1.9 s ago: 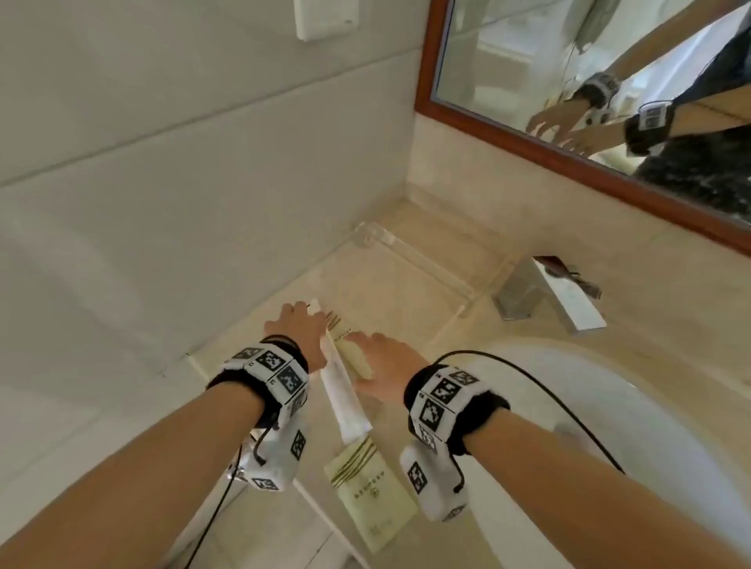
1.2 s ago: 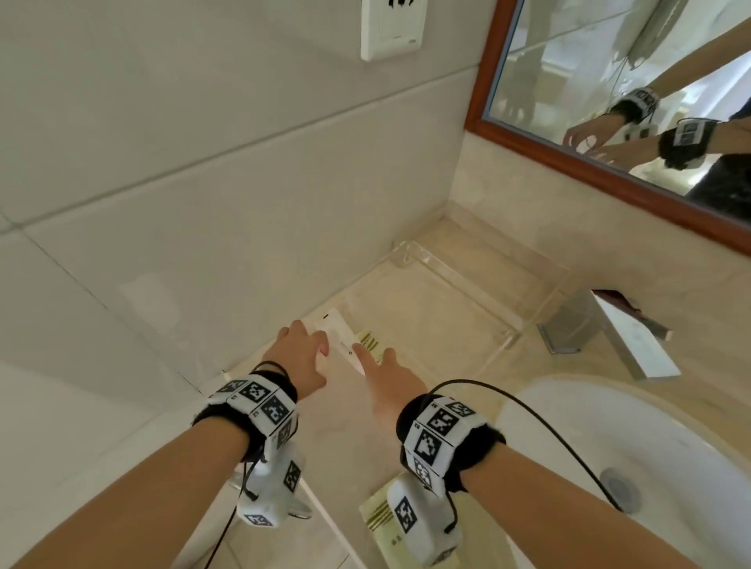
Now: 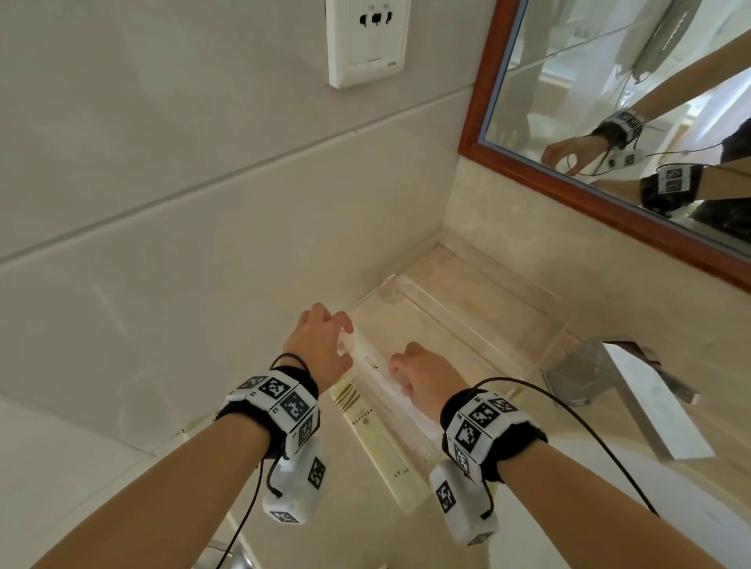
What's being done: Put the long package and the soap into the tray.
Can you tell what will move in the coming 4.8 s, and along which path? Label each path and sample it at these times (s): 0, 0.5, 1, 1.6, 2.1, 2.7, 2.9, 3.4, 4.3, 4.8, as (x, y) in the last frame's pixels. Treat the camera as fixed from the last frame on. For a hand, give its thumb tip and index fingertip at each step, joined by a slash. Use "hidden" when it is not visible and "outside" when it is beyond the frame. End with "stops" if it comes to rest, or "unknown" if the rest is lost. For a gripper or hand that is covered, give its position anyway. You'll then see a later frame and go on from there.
long white package: (387, 381) (404, 400) (399, 396) (392, 396) (400, 399) stops
small round soap: (344, 343) (382, 322) (376, 323) (370, 323) stops
long yellow striped package: (379, 443) (379, 443) (379, 443) (379, 443) (379, 443) (353, 471) (351, 471) (349, 473) (339, 434) (427, 373)
small yellow striped package: outside outside outside outside outside outside outside outside (343, 484) (352, 369)
left hand: (345, 351)/(350, 326) (387, 324)/(379, 306) (382, 320)/(378, 309) (353, 371)/(355, 348) (367, 500)/(364, 476) outside outside outside (323, 515)/(352, 472) (337, 394)/(346, 352)
right hand: (408, 383)/(394, 369) (431, 396)/(419, 371) (418, 403)/(394, 386) (409, 424)/(390, 394) (405, 488)/(388, 460) (398, 490)/(385, 451) (396, 492)/(385, 453) (397, 495)/(385, 456) (371, 462)/(355, 401) (451, 401)/(431, 356)

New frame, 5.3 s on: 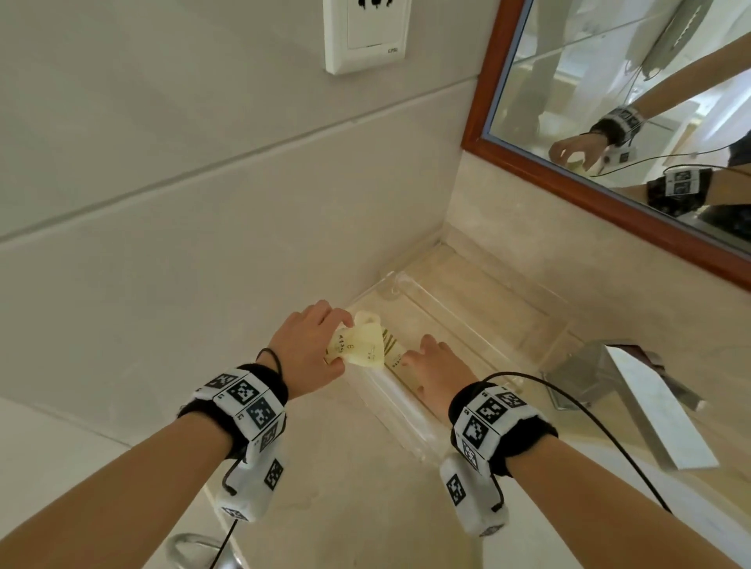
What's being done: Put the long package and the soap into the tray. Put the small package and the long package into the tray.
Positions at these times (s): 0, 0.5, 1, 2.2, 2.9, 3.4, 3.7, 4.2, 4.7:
long yellow striped package: (401, 364) (425, 385) (418, 374) (434, 392) stops
small yellow striped package: (358, 344) (413, 331) (413, 333) (409, 324) stops
left hand: (341, 358)/(349, 327) (390, 332)/(400, 324) (391, 326)/(401, 321) (478, 305)/(489, 300) outside outside outside outside outside
right hand: (423, 381)/(403, 355) (453, 376)/(447, 377) (439, 397)/(414, 381) (519, 342)/(496, 319) outside outside outside outside outside

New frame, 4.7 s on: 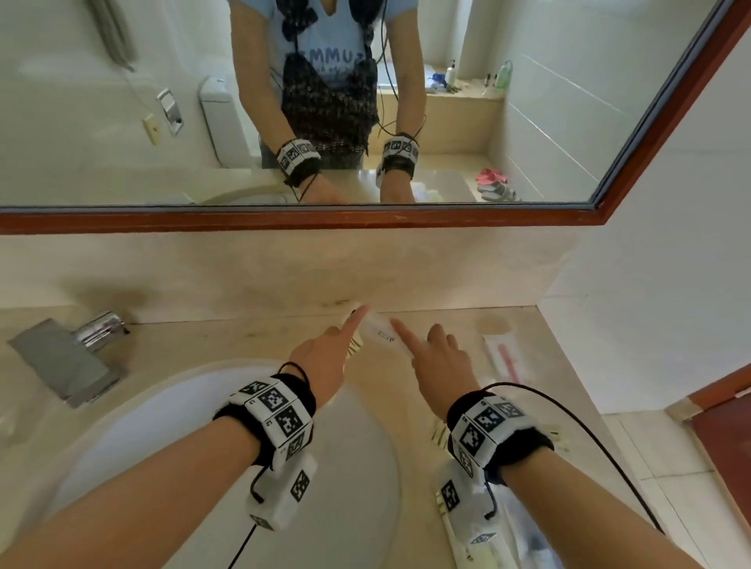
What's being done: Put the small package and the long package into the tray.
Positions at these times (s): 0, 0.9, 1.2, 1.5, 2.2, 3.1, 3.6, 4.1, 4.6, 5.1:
long white package: (391, 338) outside outside outside outside outside outside outside outside outside
small yellow striped package: (351, 340) outside outside outside outside outside outside outside outside outside
left hand: (336, 354)/(367, 299) outside outside outside outside outside outside outside outside outside
right hand: (423, 361)/(395, 310) outside outside outside outside outside outside outside outside outside

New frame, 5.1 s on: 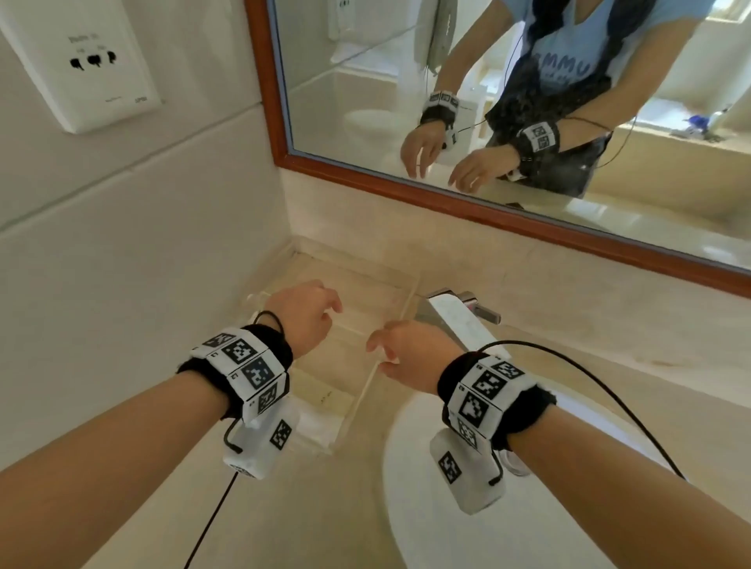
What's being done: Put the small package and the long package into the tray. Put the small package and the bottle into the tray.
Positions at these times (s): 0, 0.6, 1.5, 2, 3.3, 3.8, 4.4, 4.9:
small cream striped package: hidden hidden outside outside (575, 414) (379, 398) (204, 386) (215, 378)
long yellow striped package: hidden outside outside outside (728, 462) (436, 432) (224, 368) (242, 374)
left hand: (325, 308)/(340, 304) (599, 362)/(604, 362) outside outside (568, 421)/(557, 386) (377, 405)/(369, 391) (209, 385)/(196, 385) (217, 368)/(207, 365)
right hand: (378, 360)/(365, 345) (658, 436)/(638, 410) outside outside (662, 476)/(627, 389) (458, 449)/(424, 383) (286, 379)/(253, 331) (302, 383)/(284, 366)

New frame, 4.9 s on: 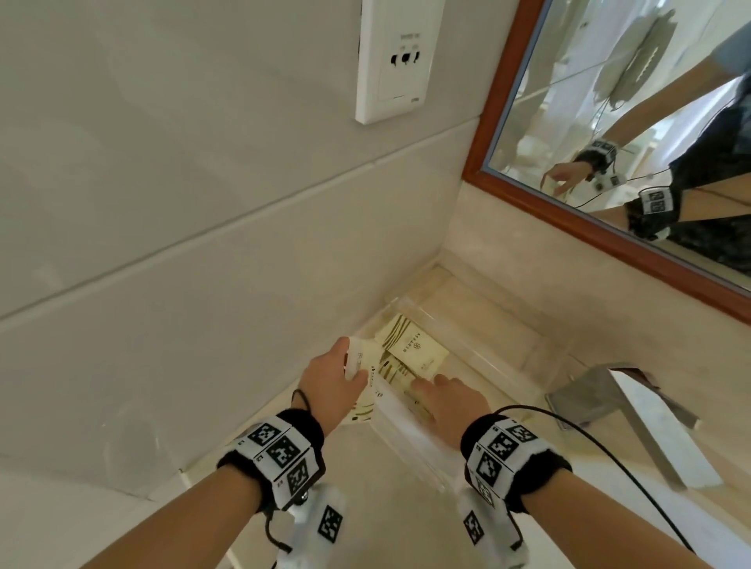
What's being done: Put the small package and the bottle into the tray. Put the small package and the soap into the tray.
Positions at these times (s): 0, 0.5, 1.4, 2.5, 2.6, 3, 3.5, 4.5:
small cream striped package: (363, 375) (370, 358) (427, 351) stops
long yellow striped package: (406, 387) (413, 389) (444, 408) stops
left hand: (366, 366)/(356, 359) (372, 349)/(365, 336) (401, 382)/(426, 369) (462, 342)/(479, 355) (488, 353)/(514, 368) (717, 486)/(736, 506) outside outside
right hand: (433, 407)/(414, 382) (436, 404)/(420, 386) (466, 406)/(448, 398) (495, 405)/(477, 386) (522, 414)/(502, 394) outside/(711, 526) outside outside

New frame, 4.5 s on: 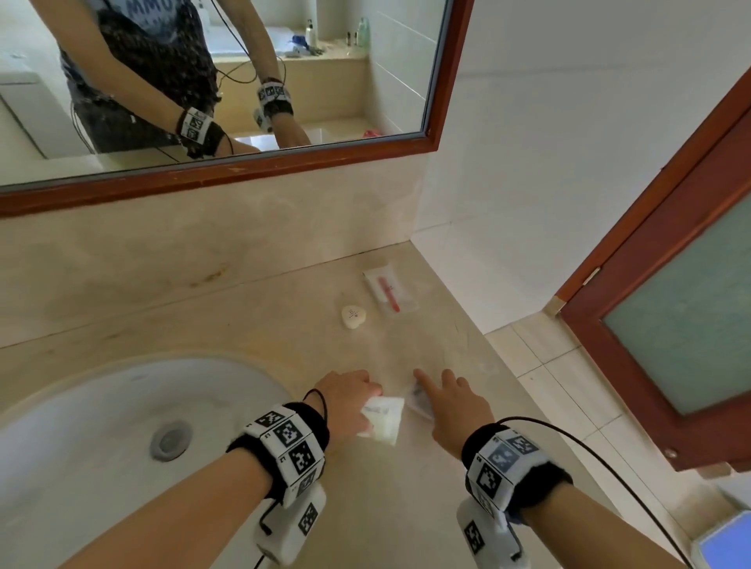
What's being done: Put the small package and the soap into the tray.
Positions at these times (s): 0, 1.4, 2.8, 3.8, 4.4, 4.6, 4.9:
small cream striped package: (379, 418) outside outside outside outside outside outside
translucent package with blue item: (421, 401) outside outside outside outside outside outside
left hand: (370, 419)/(371, 399) outside outside outside outside outside outside
right hand: (442, 419)/(416, 365) outside outside outside outside outside outside

